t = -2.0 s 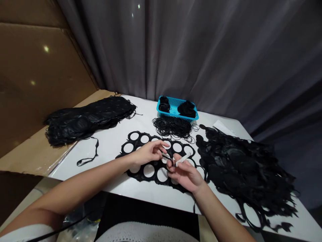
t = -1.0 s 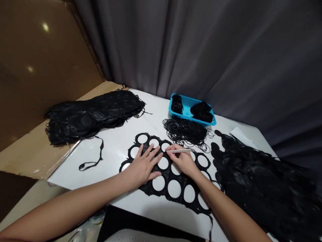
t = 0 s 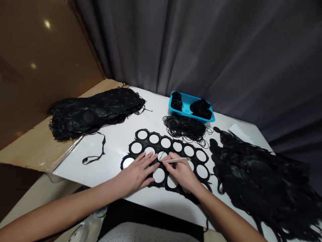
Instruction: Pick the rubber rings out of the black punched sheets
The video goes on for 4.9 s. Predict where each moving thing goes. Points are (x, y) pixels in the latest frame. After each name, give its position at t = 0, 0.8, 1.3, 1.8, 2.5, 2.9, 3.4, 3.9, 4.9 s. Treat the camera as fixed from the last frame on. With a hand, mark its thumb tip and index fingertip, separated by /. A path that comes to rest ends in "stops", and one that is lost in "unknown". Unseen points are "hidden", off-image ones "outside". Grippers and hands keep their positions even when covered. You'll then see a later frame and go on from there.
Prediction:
white pen-shaped pick tool: (176, 160) (187, 132) (180, 163) (174, 185) (176, 141) (163, 156) (162, 159) (176, 123) (158, 157)
left hand: (153, 180)/(160, 165) (152, 179)/(160, 167) (153, 199)/(158, 186) (151, 200)/(157, 188) (147, 187)/(154, 175) (145, 177)/(147, 163) (144, 176)/(148, 163) (144, 176)/(147, 163) (148, 161)/(150, 147)
right hand: (165, 162)/(164, 166) (186, 134)/(183, 135) (166, 167)/(169, 170) (163, 184)/(166, 189) (165, 143)/(169, 147) (153, 159)/(155, 161) (152, 161)/(154, 163) (170, 124)/(169, 126) (156, 144)/(154, 146)

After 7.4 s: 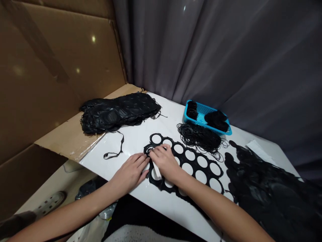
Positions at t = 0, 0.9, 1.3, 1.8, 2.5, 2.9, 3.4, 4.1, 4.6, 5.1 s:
white pen-shaped pick tool: (156, 169) (158, 173) (158, 173) (180, 136) (172, 181) (171, 169) (200, 183) (250, 172) (248, 168) (229, 162)
bundle of black rubber rings: hidden hidden hidden hidden hidden hidden (181, 186) (201, 166) (201, 167) (194, 165)
left hand: (147, 170)/(150, 159) (141, 186)/(145, 177) (140, 187)/(146, 178) (139, 185)/(145, 179) (149, 193)/(155, 184) (149, 191)/(156, 183) (168, 206)/(179, 179) (208, 169)/(209, 152) (211, 161)/(208, 149) (203, 159)/(200, 150)
right hand: (156, 153)/(152, 155) (148, 175)/(152, 178) (148, 175)/(151, 179) (171, 137)/(172, 140) (161, 180)/(164, 184) (173, 158)/(169, 158) (191, 193)/(195, 194) (227, 173)/(230, 178) (230, 167)/(231, 172) (215, 163)/(215, 164)

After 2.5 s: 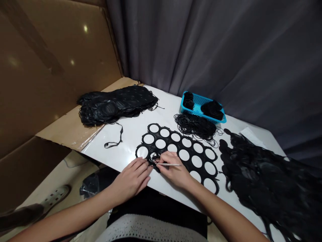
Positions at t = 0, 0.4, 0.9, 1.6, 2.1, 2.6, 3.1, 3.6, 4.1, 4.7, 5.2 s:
white pen-shaped pick tool: (169, 165) (168, 155) (194, 164) (238, 150) (236, 147) (220, 144) (219, 141) (216, 140) (224, 100) (195, 94) (231, 140)
bundle of black rubber rings: hidden hidden (178, 170) (197, 151) (197, 151) (191, 150) (191, 147) (188, 145) (203, 107) (187, 97) (192, 99)
left hand: (148, 176)/(153, 168) (148, 175)/(154, 168) (165, 184)/(174, 161) (201, 150)/(202, 136) (203, 143)/(201, 134) (196, 141)/(194, 136) (193, 141)/(193, 133) (187, 137)/(187, 132) (167, 142)/(171, 130) (165, 143)/(170, 130) (168, 137)/(170, 126)
right hand: (158, 165)/(162, 167) (170, 145)/(166, 144) (185, 173)/(190, 174) (218, 152)/(220, 157) (220, 147)/(222, 153) (207, 145)/(208, 147) (206, 140)/(207, 143) (203, 140)/(204, 142) (209, 99)/(216, 103) (188, 97)/(190, 98) (215, 139)/(216, 142)

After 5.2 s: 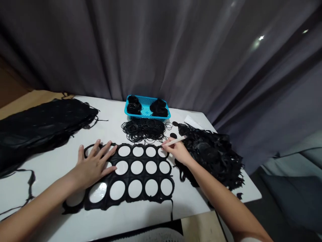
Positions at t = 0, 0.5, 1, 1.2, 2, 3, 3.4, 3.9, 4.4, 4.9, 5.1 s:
white pen-shaped pick tool: (175, 141) (176, 150) (176, 150) (176, 152) (205, 143) (183, 167) (181, 171) (203, 162) (188, 190) (177, 209) (204, 158)
small bunch of thin black rubber rings: hidden hidden hidden hidden (187, 143) hidden hidden (183, 163) hidden hidden hidden
left hand: (116, 161)/(118, 146) (159, 174)/(161, 158) (158, 174)/(161, 158) (158, 176)/(161, 158) (161, 180)/(161, 159) (161, 199)/(165, 180) (161, 199)/(165, 179) (159, 211)/(166, 190) (160, 221)/(167, 198) stops
right hand: (163, 145)/(164, 147) (166, 154)/(165, 154) (166, 154)/(166, 155) (166, 154)/(167, 156) (189, 141)/(191, 145) (170, 171)/(172, 174) (168, 174)/(170, 178) (188, 161)/(187, 163) (174, 194)/(174, 197) (176, 194)/(171, 193) (197, 159)/(193, 158)

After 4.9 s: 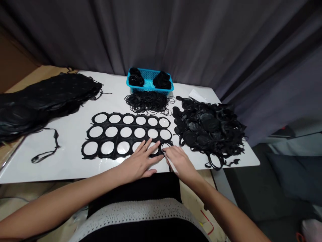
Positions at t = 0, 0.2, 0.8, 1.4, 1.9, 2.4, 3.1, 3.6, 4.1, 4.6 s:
white pen-shaped pick tool: (171, 163) (200, 124) (169, 136) (163, 148) (156, 169) (168, 124) (155, 147) (175, 107) (161, 119) (159, 123)
small bunch of thin black rubber rings: hidden hidden (153, 144) (151, 149) (153, 140) (155, 131) hidden hidden hidden hidden
left hand: (155, 170)/(163, 156) (155, 171)/(163, 157) (144, 171)/(148, 157) (143, 172)/(148, 158) (141, 173)/(149, 158) (145, 163)/(148, 146) (144, 157)/(149, 142) (145, 156)/(149, 140) (145, 144)/(148, 130) (145, 145)/(148, 130)
right hand: (170, 152)/(166, 152) (193, 125)/(190, 125) (155, 144)/(160, 145) (152, 152)/(154, 154) (156, 154)/(150, 155) (157, 129)/(159, 132) (152, 141)/(148, 141) (165, 108)/(166, 112) (151, 124)/(151, 125) (151, 124)/(153, 128)

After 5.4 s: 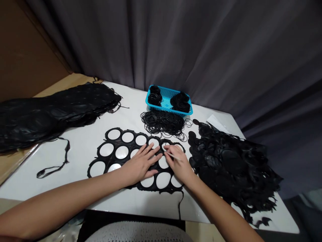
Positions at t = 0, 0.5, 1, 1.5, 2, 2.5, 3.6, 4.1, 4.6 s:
white pen-shaped pick tool: (171, 155) (204, 121) (186, 118) (164, 144) (162, 148) (186, 132) (165, 154) (163, 173) (162, 187)
small bunch of thin black rubber rings: hidden (195, 121) hidden hidden hidden (171, 133) hidden (148, 174) hidden
left hand: (156, 171)/(162, 155) (155, 172)/(161, 155) (146, 177)/(150, 152) (147, 171)/(149, 151) (146, 171)/(149, 151) (146, 172)/(147, 151) (138, 186)/(146, 170) (134, 209)/(141, 191) (135, 210)/(142, 193)
right hand: (166, 154)/(164, 155) (193, 121)/(194, 125) (173, 119)/(174, 121) (153, 146)/(155, 149) (152, 149)/(151, 152) (173, 132)/(172, 134) (166, 150)/(162, 152) (150, 178)/(150, 179) (148, 189)/(148, 192)

